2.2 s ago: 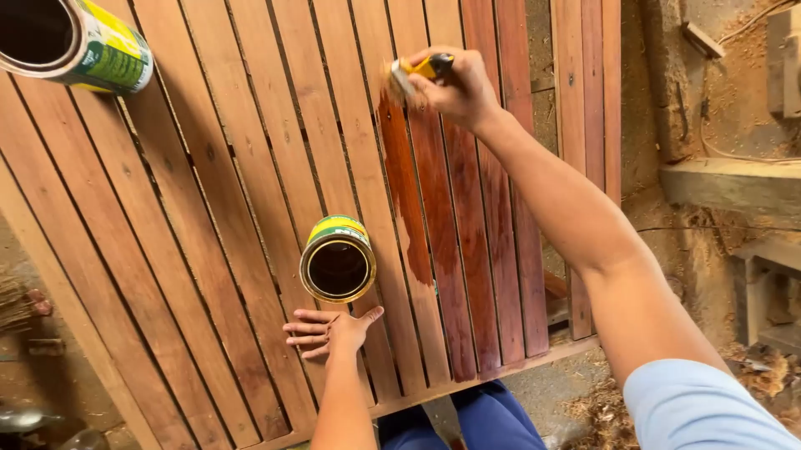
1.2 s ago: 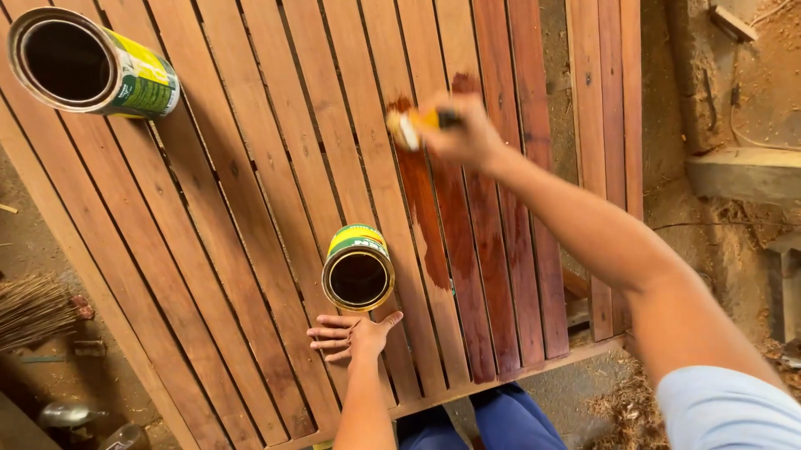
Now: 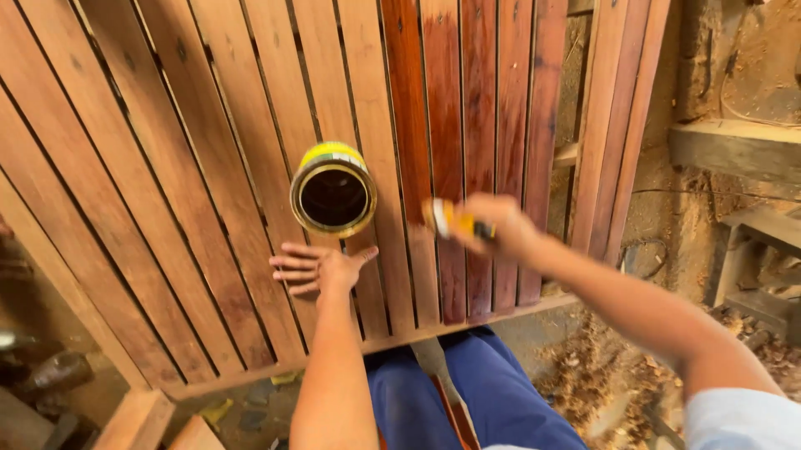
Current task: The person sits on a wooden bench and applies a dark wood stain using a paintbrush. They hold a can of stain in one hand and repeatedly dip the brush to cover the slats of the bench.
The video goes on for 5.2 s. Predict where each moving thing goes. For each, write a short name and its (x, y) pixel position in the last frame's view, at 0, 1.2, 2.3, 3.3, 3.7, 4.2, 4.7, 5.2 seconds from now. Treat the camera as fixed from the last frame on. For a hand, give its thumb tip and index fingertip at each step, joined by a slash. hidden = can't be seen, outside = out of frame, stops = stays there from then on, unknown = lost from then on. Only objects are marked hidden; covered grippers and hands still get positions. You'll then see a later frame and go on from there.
yellow-handled paintbrush: (457, 222) (340, 252) (454, 318) (477, 291) (461, 353) (466, 340) (448, 378) (450, 294)
small yellow-green stain can with gold rim: (333, 191) (310, 213) (317, 290) stops
left hand: (374, 249)/(281, 247) (360, 223)/(263, 204) (384, 396)/(346, 387) (428, 407)/(390, 389) (430, 408)/(392, 390) (427, 405)/(390, 386) stops
right hand: (448, 236)/(454, 228) (324, 247)/(336, 248) (457, 322)/(448, 324) (469, 301)/(472, 291) (457, 362)/(459, 357) (463, 351)/(464, 342) (449, 386)/(449, 385) (443, 301)/(447, 297)

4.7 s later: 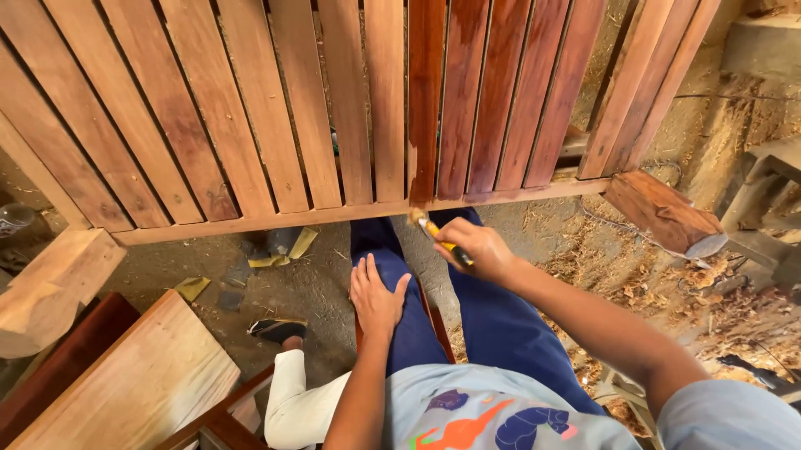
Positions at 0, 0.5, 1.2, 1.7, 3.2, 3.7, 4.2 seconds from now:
yellow-handled paintbrush: (438, 236) (457, 114) (462, 128) (547, 310) outside hidden hidden
left hand: (408, 277)/(369, 256) (405, 276)/(368, 256) (349, 92)/(244, 63) outside outside unknown
right hand: (438, 245)/(438, 243) (447, 124)/(454, 118) (482, 153)/(464, 151) (539, 319)/(546, 303) unknown

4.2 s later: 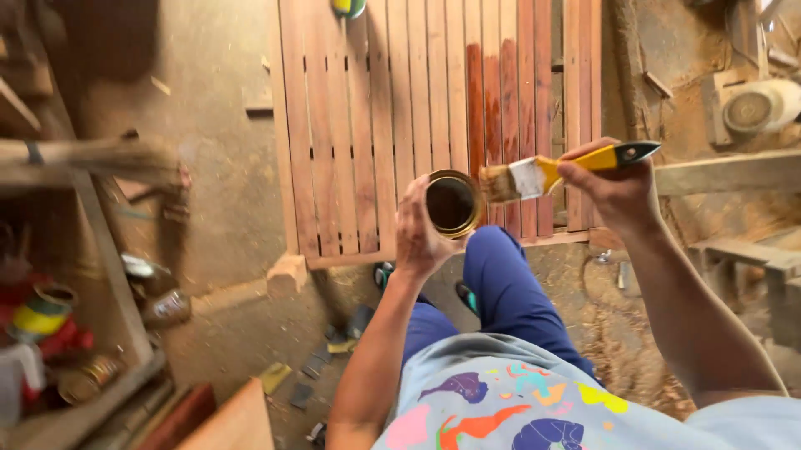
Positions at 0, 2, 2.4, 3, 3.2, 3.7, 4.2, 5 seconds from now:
yellow-handled paintbrush: (563, 169) outside outside outside outside outside outside outside
small yellow-green stain can with gold rim: (451, 205) hidden outside outside outside outside outside outside
right hand: (564, 170)/(569, 162) outside outside outside outside outside outside outside

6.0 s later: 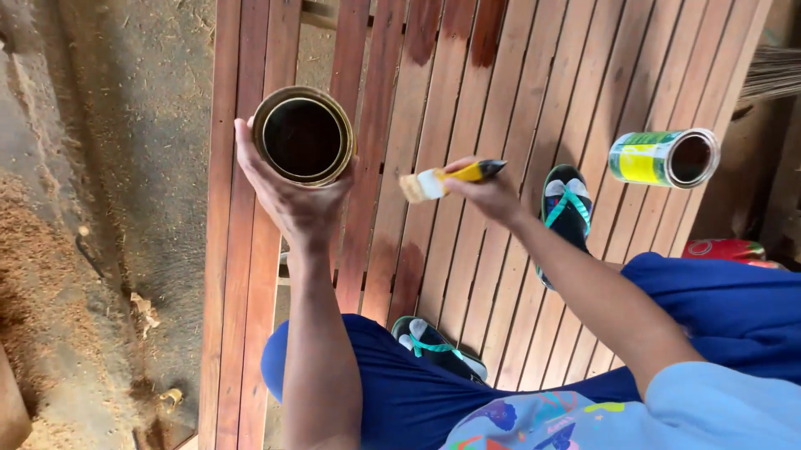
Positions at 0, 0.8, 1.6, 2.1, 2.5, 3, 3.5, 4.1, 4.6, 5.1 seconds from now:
yellow-handled paintbrush: (452, 179) (410, 228) (393, 277) (405, 198) (416, 172) (440, 77) (437, 60) (469, 40) (459, 105) (486, 86)
small yellow-green stain can with gold rim: (303, 138) (250, 144) (236, 159) (237, 156) (261, 143) (299, 136) (308, 126) (329, 122) (331, 123) (337, 123)
left hand: (350, 155)/(239, 120) (298, 144)/(171, 157) (291, 153)/(161, 169) (289, 152)/(161, 166) (307, 149)/(188, 144) (339, 150)/(237, 128) (348, 142)/(247, 112) (370, 144)/(270, 100) (372, 144)/(275, 100) (374, 145)/(287, 106)
right hand: (439, 187)/(441, 174) (409, 234)/(407, 229) (391, 289)/(390, 282) (402, 201)/(405, 188) (411, 178)/(414, 162) (434, 80)/(438, 68) (430, 65)/(438, 46) (462, 41)/(475, 37) (450, 127)/(451, 118) unknown

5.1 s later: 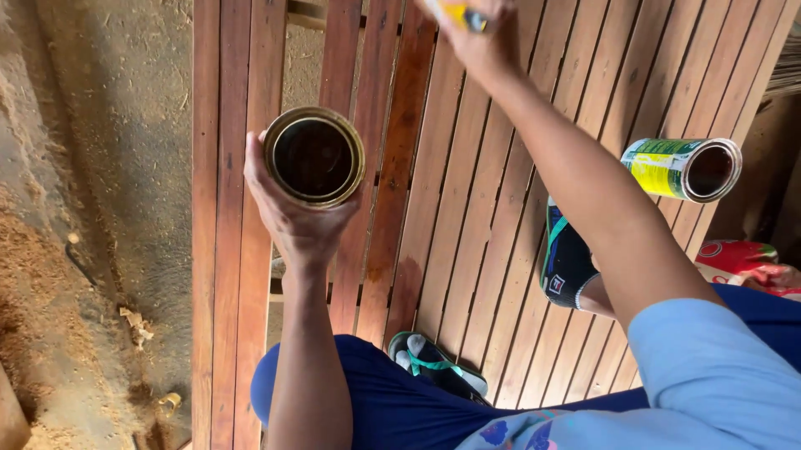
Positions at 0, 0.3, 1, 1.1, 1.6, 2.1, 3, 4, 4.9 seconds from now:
yellow-handled paintbrush: (481, 109) (510, 94) (474, 173) (475, 184) (453, 224) (503, 160) (440, 214) (498, 14) (510, 43)
small yellow-green stain can with gold rim: (313, 157) (374, 173) (415, 184) (413, 184) (398, 173) (343, 146) (334, 144) (339, 147) (348, 137)
left hand: (356, 177)/(252, 145) (403, 203)/(327, 143) (442, 220)/(375, 146) (440, 220)/(374, 147) (425, 203)/(358, 140) (380, 177)/(290, 121) (373, 176)/(273, 121) (379, 167)/(278, 128) (390, 163)/(283, 114)

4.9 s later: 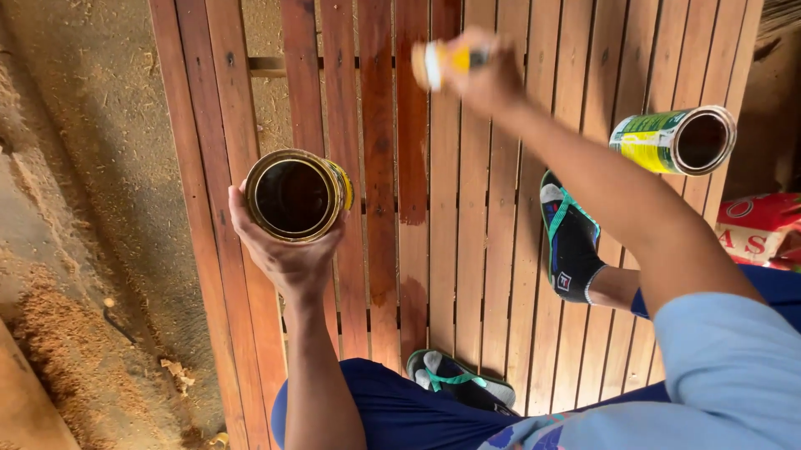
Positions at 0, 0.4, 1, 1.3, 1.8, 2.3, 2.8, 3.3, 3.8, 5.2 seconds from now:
yellow-handled paintbrush: (451, 63) (442, 50) (433, 238) (426, 317) (419, 274) (426, 148) (489, 170) (423, 222) (447, 264) (493, 245)
small yellow-green stain can with gold rim: (297, 195) (289, 204) (281, 201) (274, 205) (278, 205) (291, 211) (356, 214) (393, 231) (406, 236) (333, 187)
left hand: (344, 208)/(229, 189) (336, 214)/(218, 196) (333, 212)/(214, 197) (324, 212)/(211, 209) (331, 209)/(217, 211) (344, 218)/(229, 213) (392, 237)/(309, 194) (423, 255)/(348, 203) (434, 267)/(369, 201) (372, 204)/(270, 176)
right hand: (442, 73)/(452, 67) (426, 78)/(447, 62) (440, 248)/(435, 240) (435, 317)/(425, 316) (422, 293)/(420, 275) (421, 161)/(425, 157) (479, 180)/(482, 162) (411, 235)/(411, 223) (440, 263)/(442, 259) (490, 247)/(487, 237)

